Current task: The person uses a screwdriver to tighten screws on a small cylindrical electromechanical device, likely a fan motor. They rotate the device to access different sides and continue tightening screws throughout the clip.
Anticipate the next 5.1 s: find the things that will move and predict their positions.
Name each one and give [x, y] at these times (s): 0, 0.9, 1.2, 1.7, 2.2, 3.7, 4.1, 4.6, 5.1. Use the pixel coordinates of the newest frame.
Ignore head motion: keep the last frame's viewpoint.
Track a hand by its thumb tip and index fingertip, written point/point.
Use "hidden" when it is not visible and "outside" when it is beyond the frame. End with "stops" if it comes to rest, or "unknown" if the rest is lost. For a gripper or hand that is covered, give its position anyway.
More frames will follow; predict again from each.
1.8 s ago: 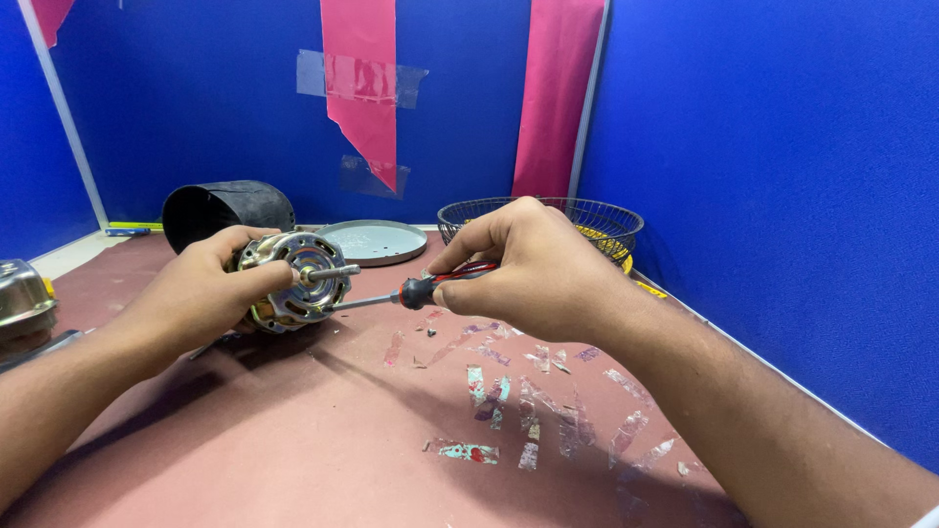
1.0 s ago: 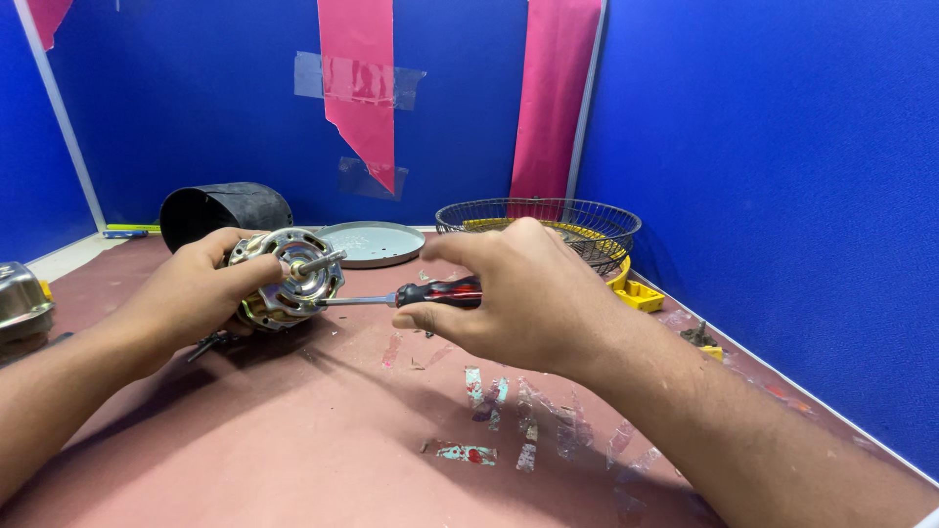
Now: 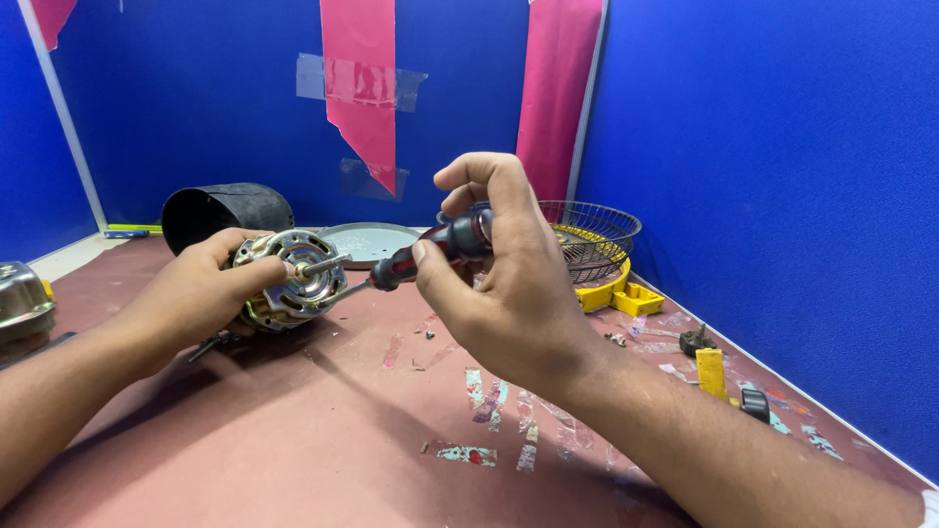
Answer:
metal fan motor with shaft: [285, 279] [284, 279] [283, 278] [282, 278] [279, 277] [283, 286] [289, 286] [297, 289] [298, 294]
red and black screwdriver: [396, 268] [396, 263] [395, 258] [394, 250] [393, 253] [381, 272] [366, 311] [402, 338] [422, 338]
left hand: [290, 263]/[280, 252] [286, 261]/[279, 253] [284, 259]/[277, 254] [286, 260]/[276, 255] [282, 258]/[274, 258] [290, 280]/[275, 246] [304, 292]/[286, 237] [301, 298]/[276, 224] [317, 294]/[281, 242]
right hand: [422, 251]/[447, 184] [425, 219]/[446, 202] [429, 246]/[443, 169] [430, 232]/[440, 159] [433, 253]/[453, 179] [379, 256]/[414, 214] [363, 324]/[354, 296] [452, 358]/[406, 347] [437, 334]/[421, 331]

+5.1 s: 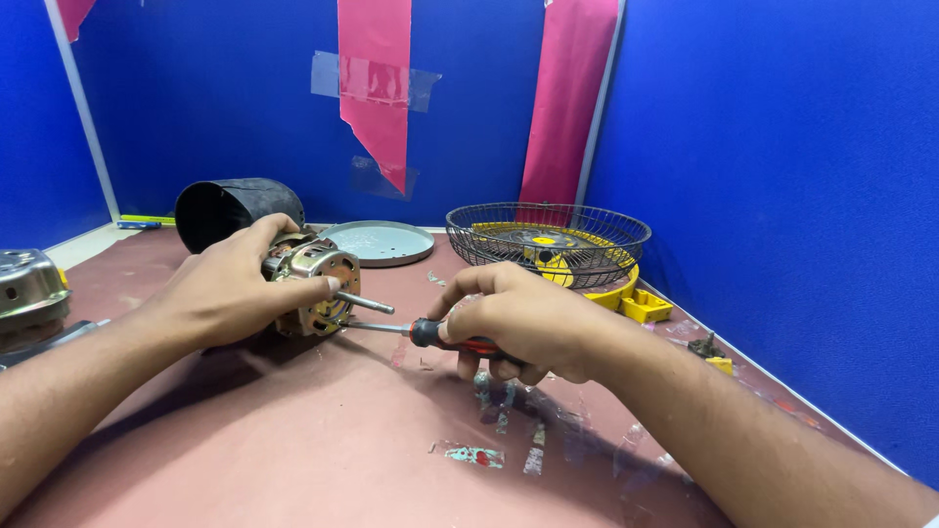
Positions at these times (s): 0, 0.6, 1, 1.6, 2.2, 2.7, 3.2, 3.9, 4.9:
metal fan motor with shaft: [311, 287] [253, 303] [281, 280] [304, 275] [289, 285] [286, 285] [291, 285] [287, 278] [287, 278]
red and black screwdriver: [433, 334] [424, 322] [432, 299] [429, 285] [416, 297] [412, 295] [417, 290] [409, 295] [416, 298]
left hand: [330, 288]/[295, 236] [274, 315]/[259, 256] [291, 275]/[275, 242] [315, 299]/[277, 217] [311, 293]/[277, 244] [315, 291]/[278, 247] [304, 307]/[253, 226] [399, 255]/[418, 332] [411, 294]/[424, 315]
right hand: [447, 331]/[431, 328] [445, 320]/[426, 314] [449, 305]/[433, 293] [454, 307]/[424, 274] [434, 314]/[416, 305] [432, 326]/[408, 261] [433, 314]/[419, 280] [440, 313]/[413, 269] [430, 319]/[417, 280]

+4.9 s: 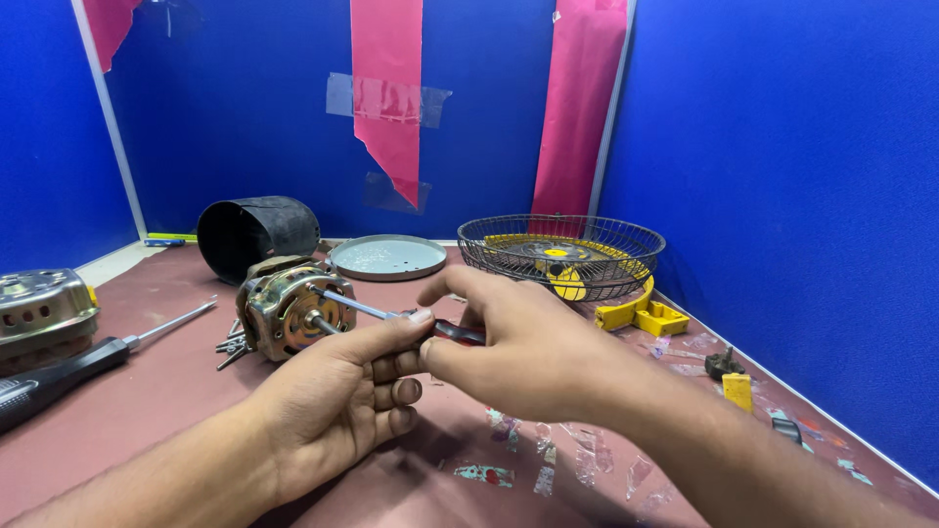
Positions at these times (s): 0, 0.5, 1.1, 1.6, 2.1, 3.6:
red and black screwdriver: [423, 324] [424, 324] [421, 310] [399, 296] [390, 308] [396, 305]
left hand: [418, 319]/[431, 340] [402, 306]/[423, 332] [396, 282]/[418, 300] [327, 289]/[332, 338] [344, 328]/[356, 342] [340, 332]/[351, 349]
right hand: [436, 346]/[423, 306] [441, 326]/[417, 306] [454, 301]/[412, 286] [423, 321]/[420, 297] [404, 343]/[397, 312] [421, 336]/[397, 317]

